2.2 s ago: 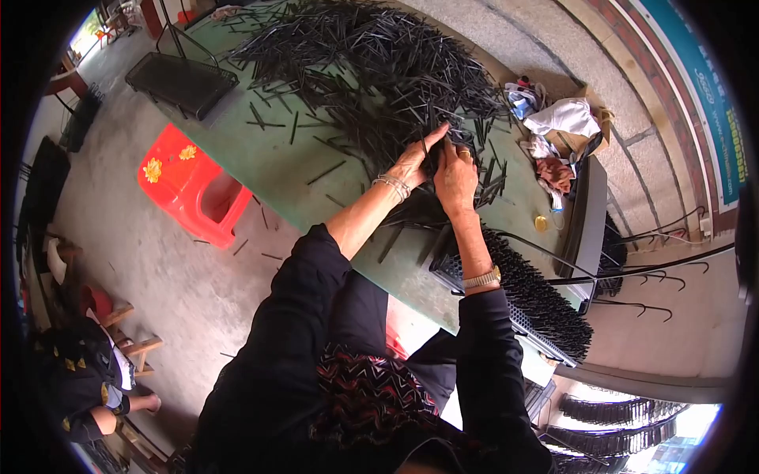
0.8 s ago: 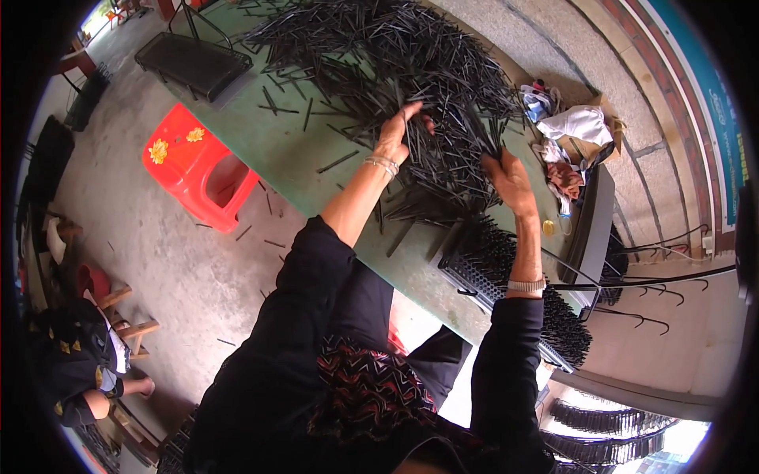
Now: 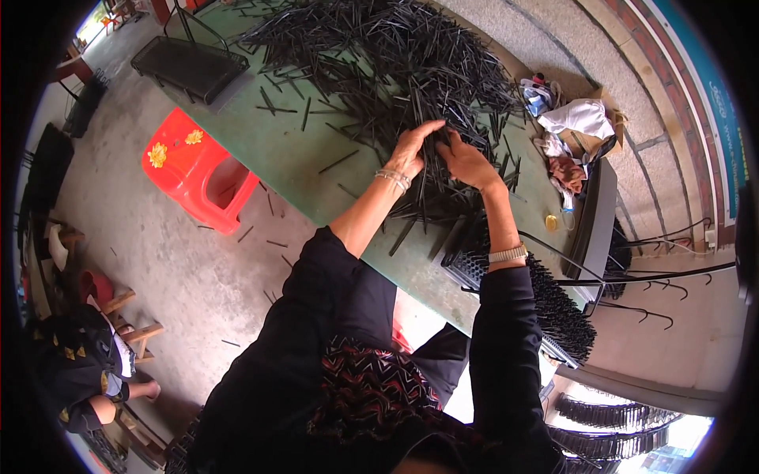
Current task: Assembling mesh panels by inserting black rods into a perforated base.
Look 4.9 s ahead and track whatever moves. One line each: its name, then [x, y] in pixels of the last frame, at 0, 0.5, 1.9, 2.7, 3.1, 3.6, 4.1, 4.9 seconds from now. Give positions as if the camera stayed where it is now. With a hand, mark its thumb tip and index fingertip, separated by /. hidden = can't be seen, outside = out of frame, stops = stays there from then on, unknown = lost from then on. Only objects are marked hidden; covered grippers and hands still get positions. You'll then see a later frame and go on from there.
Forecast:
bundle of black rods: [432, 149] [415, 116] [441, 174] [423, 158] [389, 167] [354, 163] [400, 197] [424, 193]
left hand: [438, 120]/[445, 123] [421, 91]/[426, 94] [452, 184]/[445, 168] [438, 160]/[438, 158] [399, 138]/[400, 142] [356, 135]/[360, 139] [404, 167]/[409, 169] [433, 205]/[423, 189]
right hand: [440, 147]/[450, 143] [397, 225]/[396, 221] [467, 142]/[464, 142] [434, 133]/[446, 132] [418, 188]/[441, 190] [383, 199]/[393, 191] [419, 179]/[425, 179] [449, 178]/[436, 176]

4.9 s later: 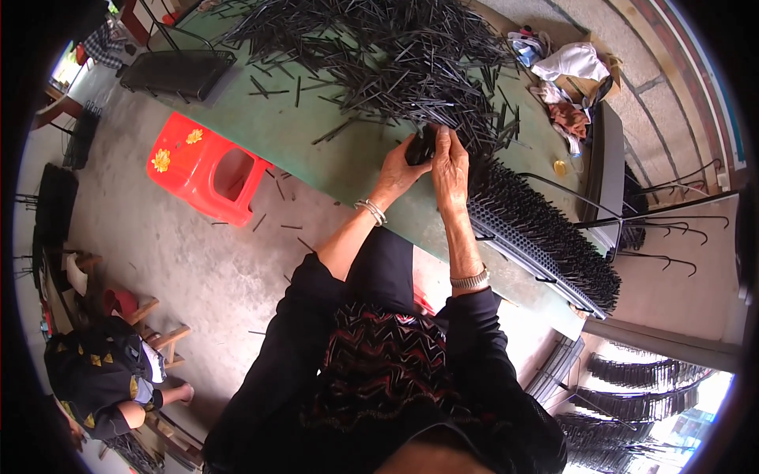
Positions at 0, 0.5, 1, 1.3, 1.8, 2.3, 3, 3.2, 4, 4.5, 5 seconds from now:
bundle of black rods: [420, 147] [417, 165] [410, 172] [410, 165] [463, 237] [465, 250] [440, 245] [429, 236] [427, 246] stops
few black rods: hidden hidden hidden hidden hidden hidden [469, 258] [494, 236] [494, 202] [486, 201] hidden
left hand: [432, 159]/[419, 145] [431, 171]/[424, 156] [424, 173]/[418, 162] [426, 170]/[421, 164] [483, 240]/[485, 238] [484, 255]/[486, 253] [458, 243]/[458, 242] [447, 232]/[450, 232] [445, 243]/[449, 250] stops
right hand: [440, 126]/[428, 128] [433, 140]/[427, 137] [428, 153]/[433, 142] [458, 163]/[458, 150] [491, 221]/[488, 216] [492, 237]/[488, 232] [487, 239]/[484, 238] [515, 222]/[512, 219] [502, 190]/[500, 185] [490, 194]/[488, 186] [485, 195]/[482, 182]

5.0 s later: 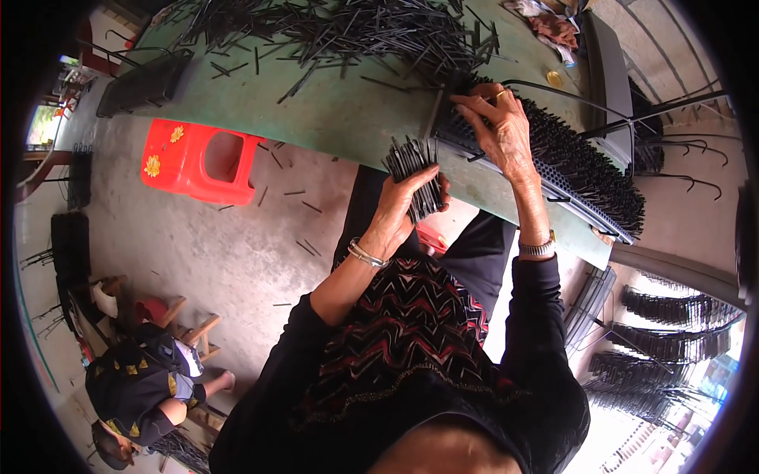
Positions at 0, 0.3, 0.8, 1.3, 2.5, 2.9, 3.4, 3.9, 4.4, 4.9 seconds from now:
bundle of black rods: [417, 177] [420, 179] [431, 186] [421, 177] [425, 183] [424, 184] [430, 188] [438, 193] [424, 183] [425, 183]
few black rods: hidden hidden [456, 171] [493, 126] [472, 117] [470, 118] hidden hidden hidden hidden
few black rods: hidden hidden hidden hidden hidden hidden hidden [463, 178] [497, 134] [490, 127]
left hand: [433, 168]/[439, 172] [439, 170]/[444, 174] [452, 181]/[455, 183] [436, 165]/[446, 165] [442, 174]/[447, 176] [440, 171]/[449, 174] [445, 175]/[454, 178] [460, 186]/[469, 185] [444, 171]/[449, 175] [444, 174]/[447, 182]
right hand: [467, 110]/[461, 96] [467, 117]/[469, 96] [461, 159]/[454, 154] [504, 116]/[502, 112] [476, 111]/[473, 101] [475, 114]/[473, 104] [472, 121]/[471, 98] [468, 168]/[464, 163] [509, 126]/[508, 121] [501, 114]/[503, 109]

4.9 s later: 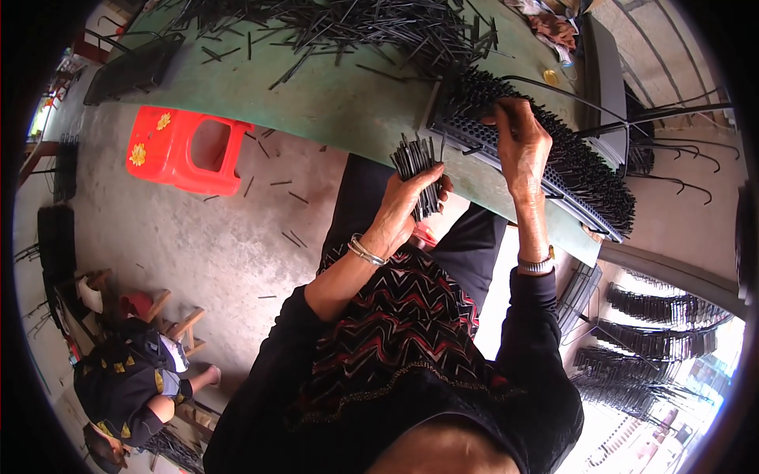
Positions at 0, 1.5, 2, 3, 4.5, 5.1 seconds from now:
bundle of black rods: [420, 175] [422, 177] [419, 177] [427, 184] [434, 187] [442, 192]
few black rods: hidden [464, 174] [481, 131] hidden hidden hidden
left hand: [440, 166]/[442, 175] [446, 172]/[449, 173] [439, 166]/[443, 171] [446, 173]/[449, 184] [455, 179]/[458, 188] [466, 186]/[462, 196]
right hand: [500, 109]/[501, 103] [489, 156]/[486, 151] [493, 121]/[495, 118] [481, 110]/[490, 98] [507, 111]/[505, 101] [494, 120]/[501, 104]

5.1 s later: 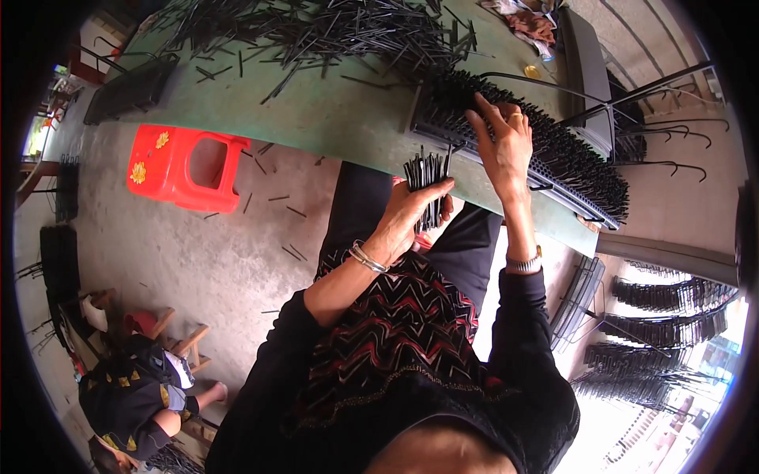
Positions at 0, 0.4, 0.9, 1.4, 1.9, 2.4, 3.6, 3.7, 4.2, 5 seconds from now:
few black rods: hidden [455, 175] [480, 138] [481, 126] [479, 124] hidden hidden hidden hidden hidden
left hand: [451, 181]/[448, 192] [453, 184]/[456, 189] [437, 168]/[441, 170] [438, 175]/[446, 175] [440, 174]/[439, 183] [439, 173]/[443, 181] [446, 172]/[453, 175] [448, 172]/[450, 178] [449, 178]/[452, 183] [456, 180]/[459, 184]
right hand: [475, 115]/[480, 100] [460, 165]/[456, 163] [500, 129]/[497, 124] [494, 117]/[493, 111] [490, 115]/[487, 109] [467, 116]/[469, 106] [514, 123]/[514, 119] [510, 126]/[510, 120] [485, 115]/[482, 100] [469, 164]/[466, 163]

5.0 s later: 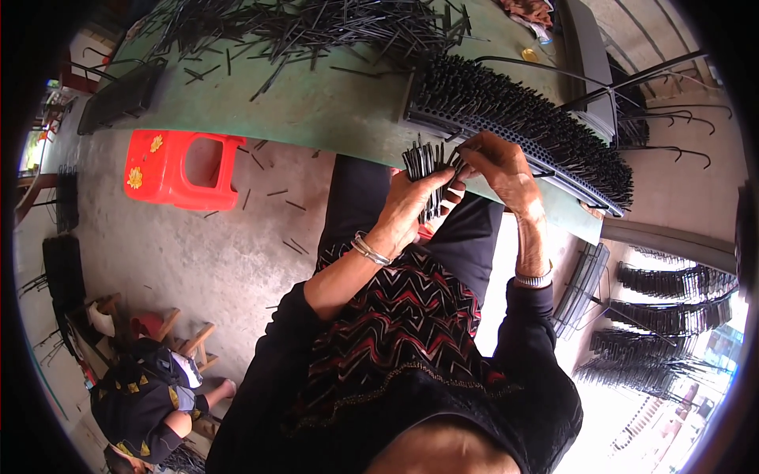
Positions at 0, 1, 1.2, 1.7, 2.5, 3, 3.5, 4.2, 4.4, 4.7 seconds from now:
bundle of black rods: [427, 180] [426, 176] [428, 181] [436, 185] [441, 189] [434, 180] [436, 183] stops
few black rods: [455, 172] [485, 118] [473, 116] hidden hidden hidden hidden hidden hidden hidden
few black rods: hidden hidden hidden hidden [465, 174] [528, 132] [524, 128] [511, 122] [510, 123] [505, 123]
left hand: [452, 169]/[455, 173] [445, 164]/[447, 171] [447, 169]/[449, 174] [456, 173]/[456, 178] [468, 183]/[471, 181] [453, 166]/[460, 164] [453, 170]/[462, 165] [456, 171]/[460, 177] stops
right hand: [465, 152]/[462, 150] [484, 107]/[483, 99] [474, 107]/[471, 98] [483, 117]/[489, 103] [475, 166]/[471, 162] [525, 112]/[527, 105] [518, 108]/[520, 101] [498, 113]/[499, 103] [498, 113]/[499, 103] [492, 113]/[491, 105]

